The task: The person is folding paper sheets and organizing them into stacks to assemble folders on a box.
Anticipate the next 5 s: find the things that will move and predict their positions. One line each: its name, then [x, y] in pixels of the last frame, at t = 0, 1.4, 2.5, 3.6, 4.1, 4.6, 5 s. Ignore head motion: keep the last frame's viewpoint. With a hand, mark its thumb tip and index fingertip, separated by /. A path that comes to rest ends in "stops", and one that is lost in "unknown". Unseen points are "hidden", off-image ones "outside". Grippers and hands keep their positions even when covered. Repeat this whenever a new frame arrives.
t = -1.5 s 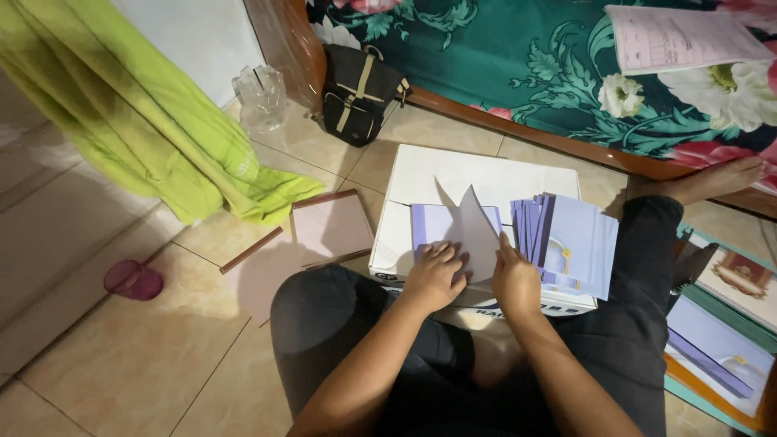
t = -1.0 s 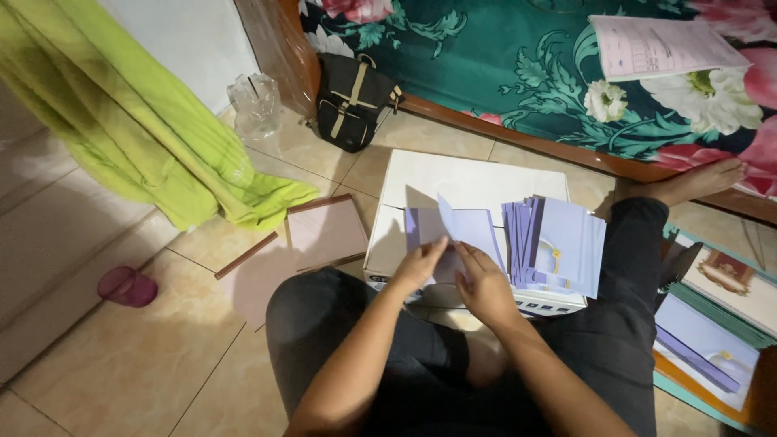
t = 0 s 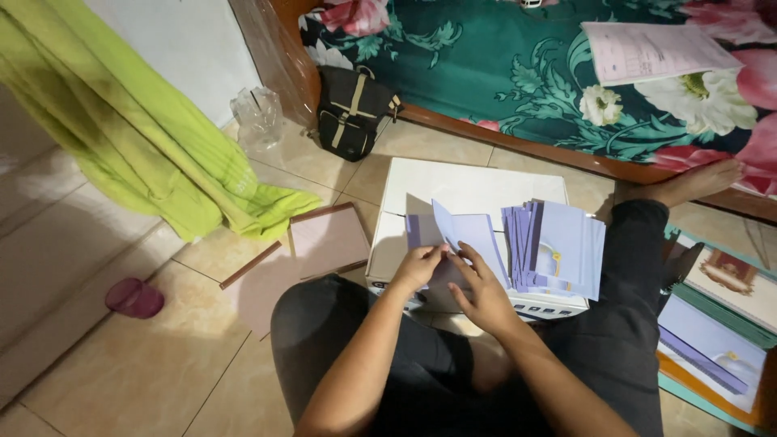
lavender paper sheet with ring print: [444, 237] [427, 244] [439, 241] [551, 242] stops
lavender paper sheet with ring print: hidden hidden hidden [466, 245] [466, 245] [452, 249] [449, 249]
left hand: [447, 246]/[447, 255] [429, 274]/[433, 250] [445, 276]/[484, 261] [489, 420]/[478, 423] [485, 267]/[479, 265] [466, 288]/[466, 265] [464, 286]/[462, 270]
right hand: [452, 286]/[448, 256] [435, 246]/[441, 221] [510, 299]/[491, 286] [501, 299]/[487, 284] [495, 292]/[492, 282] [485, 286]/[483, 283] [502, 273]/[500, 267]

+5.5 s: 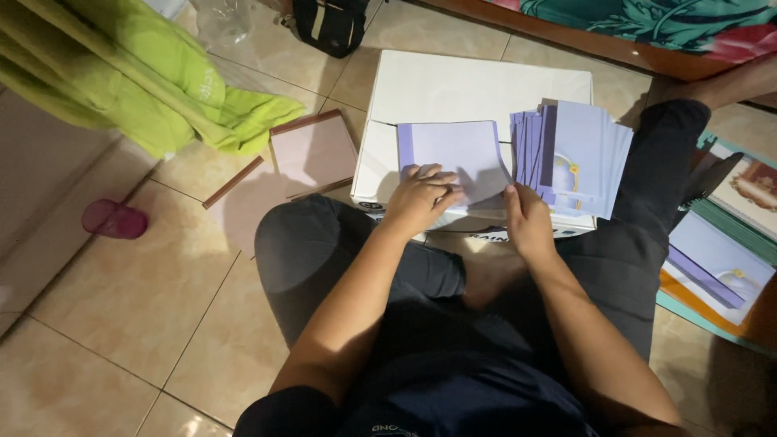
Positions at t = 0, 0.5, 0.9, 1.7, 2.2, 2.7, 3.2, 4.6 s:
lavender paper sheet with ring print: [450, 164] [450, 165] [450, 164] [420, 163] [420, 165] [421, 169] [436, 140] [566, 155]
lavender paper sheet with ring print: hidden hidden hidden hidden hidden hidden [479, 161] [450, 162]
left hand: [463, 196]/[456, 194] [460, 207]/[460, 193] [461, 205]/[460, 191] [418, 167]/[406, 132] [425, 185]/[426, 157] [468, 221]/[463, 197] [454, 164]/[466, 132] [465, 197]/[460, 182]
right hand: [508, 186]/[506, 185] [514, 172]/[524, 162] [502, 193]/[512, 170] [445, 209]/[445, 192] [436, 167]/[440, 140] [488, 212]/[485, 203] [492, 221]/[489, 192] [497, 186]/[509, 178]

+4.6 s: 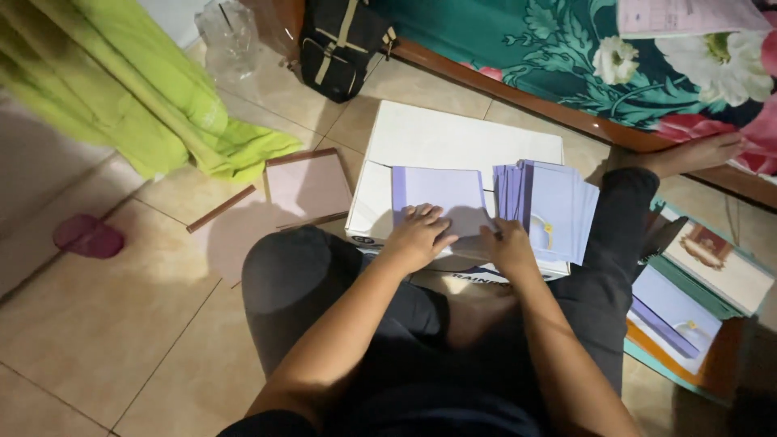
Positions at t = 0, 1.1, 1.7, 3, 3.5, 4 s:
lavender paper sheet with ring print: [441, 206] [415, 200] [417, 211] [557, 210] [539, 207] [539, 207]
left hand: [454, 239]/[449, 225] [428, 212]/[430, 190] [433, 228]/[432, 214] [553, 207]/[534, 184] [511, 216]/[503, 188] [446, 249]/[439, 227]
right hand: [481, 231]/[492, 225] [441, 239]/[437, 226] [464, 285]/[464, 257] [620, 225]/[608, 216] [593, 228]/[597, 216] [482, 261]/[478, 237]

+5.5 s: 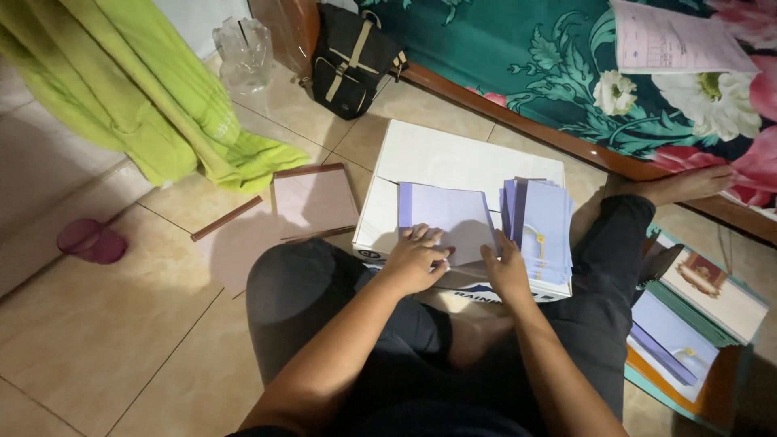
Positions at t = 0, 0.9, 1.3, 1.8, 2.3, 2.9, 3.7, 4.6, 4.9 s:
lavender paper sheet with ring print: [446, 222] [424, 220] [424, 223] [427, 227] [427, 220] [431, 223] [549, 229] stops
left hand: [446, 265]/[450, 255] [431, 240]/[434, 221] [428, 238]/[425, 215] [465, 279]/[461, 255] [464, 267]/[462, 256] [449, 251]/[456, 226] [500, 243]/[512, 223] [461, 242]/[454, 245] [455, 256]/[450, 252]
right hand: [483, 248]/[495, 233] [442, 249]/[443, 232] [447, 247]/[443, 225] [490, 287]/[484, 272] [652, 272]/[645, 261] [607, 255]/[600, 246] [561, 260]/[571, 238] [492, 240]/[516, 222] [515, 231]/[471, 225]

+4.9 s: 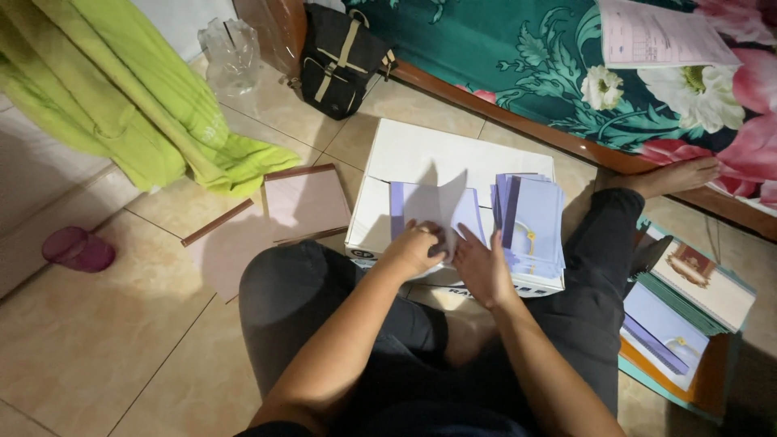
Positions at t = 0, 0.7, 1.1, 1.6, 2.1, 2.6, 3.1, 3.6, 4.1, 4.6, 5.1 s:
lavender paper sheet with ring print: [447, 221] [412, 221] [416, 220] [425, 218] [552, 203] [547, 226] [537, 226] stops
lavender paper sheet with ring print: hidden hidden hidden hidden [448, 217] [443, 225] [441, 225] [437, 225] [428, 220] [412, 222] [413, 223]
left hand: [445, 253]/[440, 248] [420, 232]/[423, 220] [424, 232]/[422, 213] [446, 253]/[442, 247] [515, 265]/[515, 245] [456, 267]/[447, 238] [447, 255]/[443, 237] [440, 248]/[443, 237] [419, 206]/[418, 197] [422, 232]/[420, 211] [438, 247]/[431, 230]
right hand: [502, 227]/[460, 221] [426, 216]/[429, 192] [445, 282]/[444, 256] [480, 254]/[473, 235] [541, 233]/[545, 239] [519, 244]/[533, 233] [482, 239]/[484, 226] [479, 242]/[484, 222] [431, 264]/[435, 244] [429, 212]/[427, 188] [457, 277]/[449, 250]

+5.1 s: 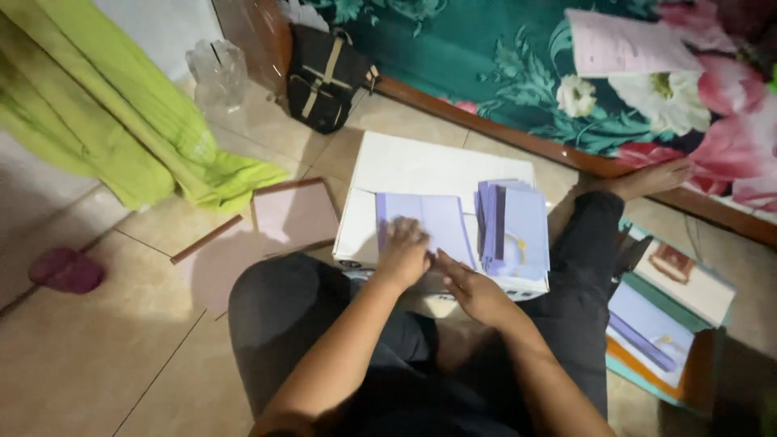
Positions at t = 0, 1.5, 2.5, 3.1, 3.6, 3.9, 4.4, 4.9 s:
lavender paper sheet with ring print: [402, 231] [528, 229] stops
lavender paper sheet with ring print: hidden [433, 234] [426, 233] [417, 224] [402, 232] [402, 232] [409, 232] [417, 231]
left hand: [427, 254]/[420, 238] [551, 283]/[559, 251] [438, 250]/[430, 254] [417, 251]/[418, 236] [408, 242]/[409, 223] [409, 242]/[408, 223] [444, 276]/[437, 264] [433, 254]/[453, 235]
right hand: [446, 282]/[438, 256] [567, 248]/[558, 239] [497, 230]/[475, 240] [452, 233]/[428, 234] [414, 240]/[418, 214] [419, 257]/[421, 228] [599, 255]/[596, 237] [608, 259]/[601, 245]

